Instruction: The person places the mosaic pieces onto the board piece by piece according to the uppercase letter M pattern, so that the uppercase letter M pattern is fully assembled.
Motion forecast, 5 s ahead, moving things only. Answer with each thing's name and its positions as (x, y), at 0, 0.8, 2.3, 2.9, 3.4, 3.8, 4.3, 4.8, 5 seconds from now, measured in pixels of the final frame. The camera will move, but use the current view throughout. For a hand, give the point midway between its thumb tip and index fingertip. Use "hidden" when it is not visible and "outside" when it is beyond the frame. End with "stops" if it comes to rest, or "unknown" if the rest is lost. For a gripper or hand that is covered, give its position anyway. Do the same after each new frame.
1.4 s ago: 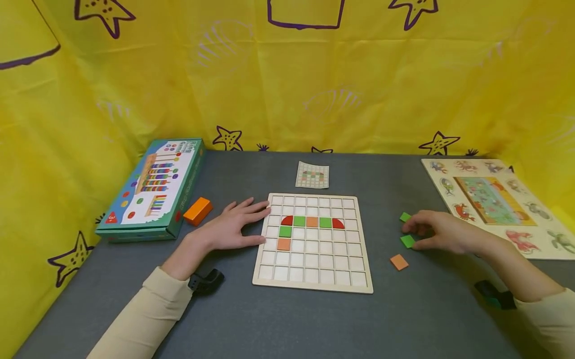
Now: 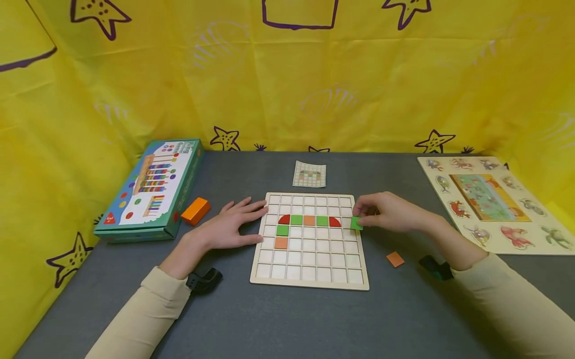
green square mosaic tile: (357, 223) (314, 228) (309, 232) stops
right hand: (355, 224) (311, 226) (308, 230) (327, 217) (352, 214) (370, 216) (393, 215) (400, 217) (400, 218)

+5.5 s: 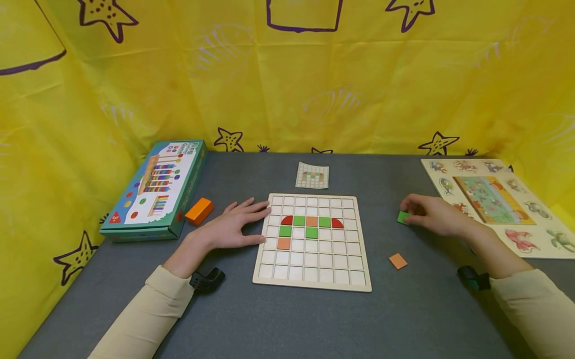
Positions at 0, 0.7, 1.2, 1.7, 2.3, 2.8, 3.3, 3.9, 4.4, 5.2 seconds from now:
green square mosaic tile: (403, 217) (379, 217) (355, 223) (340, 229) (339, 235) stops
right hand: (401, 217) (378, 217) (353, 220) (338, 227) (336, 234) (337, 233) (345, 228) (365, 231) (377, 242) (391, 261)

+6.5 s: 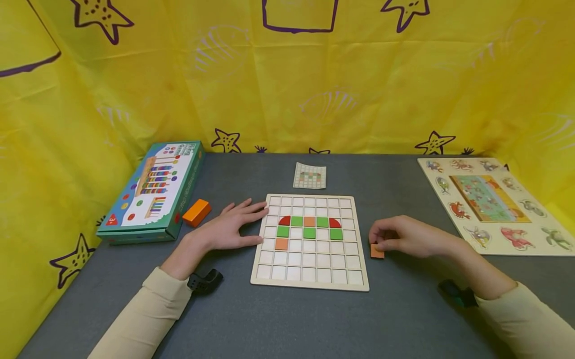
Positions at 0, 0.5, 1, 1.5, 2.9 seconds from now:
orange square mosaic tile: (377, 251) (355, 244) (340, 243) (337, 247) (337, 247)
right hand: (373, 249) (351, 242) (337, 243) (334, 247) unknown

